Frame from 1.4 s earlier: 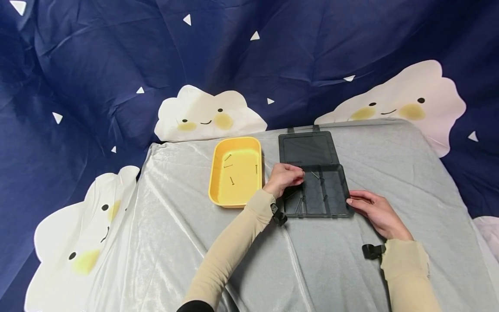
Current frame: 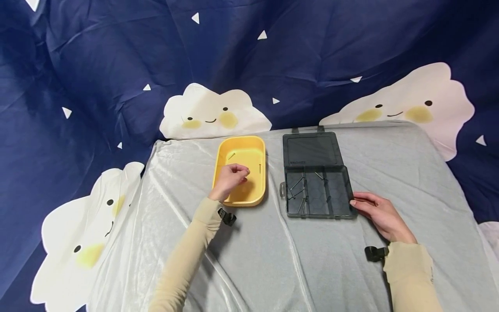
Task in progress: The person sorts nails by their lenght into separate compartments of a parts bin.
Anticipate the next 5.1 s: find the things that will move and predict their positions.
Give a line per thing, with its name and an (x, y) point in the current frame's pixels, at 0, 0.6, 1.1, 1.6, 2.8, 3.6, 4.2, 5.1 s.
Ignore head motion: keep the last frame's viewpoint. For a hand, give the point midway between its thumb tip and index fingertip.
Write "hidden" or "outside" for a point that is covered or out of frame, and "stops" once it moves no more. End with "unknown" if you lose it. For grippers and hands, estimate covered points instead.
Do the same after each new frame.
dark metal nail: (236, 180) (236, 180) hidden hidden (242, 182) (247, 178) (251, 175) (264, 166)
left hand: (255, 172) (241, 177) (238, 178) (239, 180) (246, 180) (251, 173) (256, 167) (271, 161)

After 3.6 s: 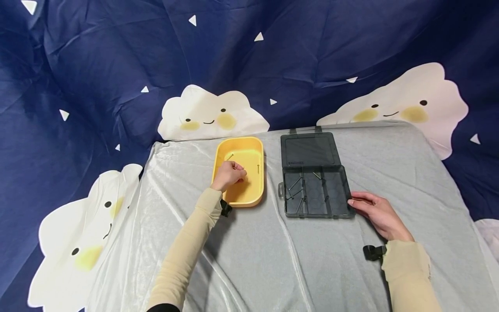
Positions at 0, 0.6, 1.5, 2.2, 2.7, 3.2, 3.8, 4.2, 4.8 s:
dark metal nail: (246, 179) (250, 175) (262, 166) (280, 168) (294, 169) (303, 173) (309, 182) (311, 187) (321, 190)
left hand: (250, 173) (254, 168) (268, 161) (287, 166) (301, 169) (309, 172) (315, 181) (317, 183) (312, 180)

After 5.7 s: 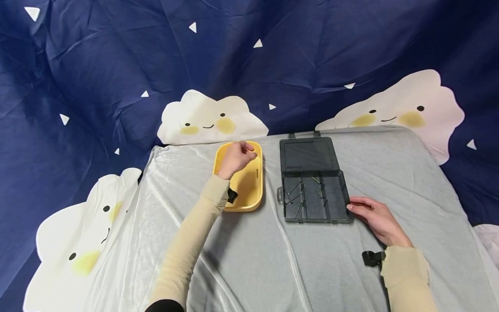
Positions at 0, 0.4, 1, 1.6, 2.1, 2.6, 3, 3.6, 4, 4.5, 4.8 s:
thin brass-colored nail: hidden hidden hidden hidden hidden hidden hidden (239, 168) (242, 167) (246, 162) (250, 159)
left hand: (260, 154) (244, 159) (237, 166) (239, 167) (240, 167) (240, 169) (240, 169) (241, 168) (244, 168) (251, 161) (254, 157)

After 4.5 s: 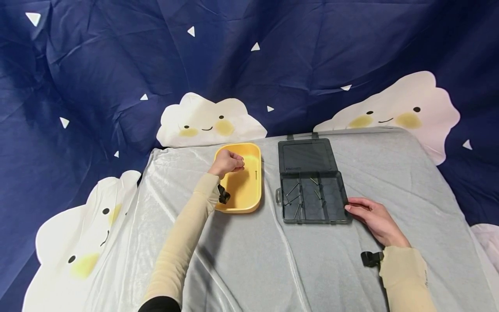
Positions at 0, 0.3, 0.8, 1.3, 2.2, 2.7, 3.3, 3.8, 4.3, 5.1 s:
thin brass-colored nail: (244, 163) (249, 160) (257, 157) (263, 158) (277, 164) (287, 171) (300, 181) (303, 186) (306, 191) (314, 195)
left hand: (250, 163) (253, 158) (263, 157) (269, 156) (284, 166) (293, 175) (306, 184) (309, 189) stops

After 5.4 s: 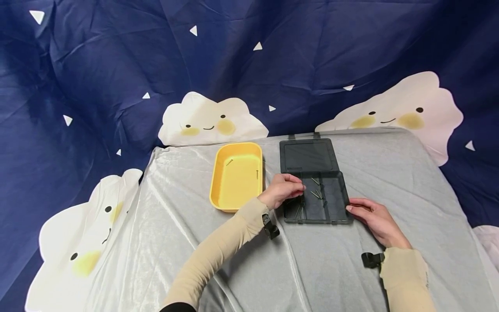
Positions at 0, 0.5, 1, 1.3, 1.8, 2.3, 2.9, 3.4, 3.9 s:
left hand: (310, 186) (293, 165) (260, 149) (247, 149) (240, 158) (241, 164) (241, 168) stops

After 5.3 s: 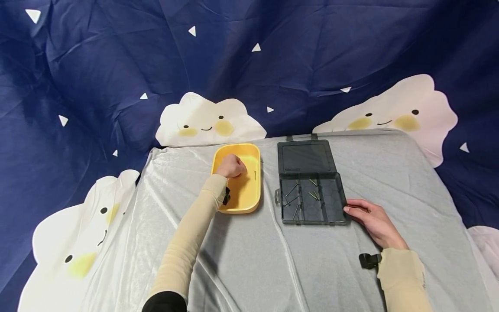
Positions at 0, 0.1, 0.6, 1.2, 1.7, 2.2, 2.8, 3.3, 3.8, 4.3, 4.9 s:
gray metal nail: (246, 172) (247, 172) (249, 163) (260, 159) (267, 160) (275, 168) (297, 185) (306, 199) (308, 204) (309, 205) (317, 209)
left hand: (249, 171) (250, 170) (254, 160) (267, 156) (273, 157) (281, 164) (303, 179) (312, 193) (316, 199) (313, 198) (304, 193)

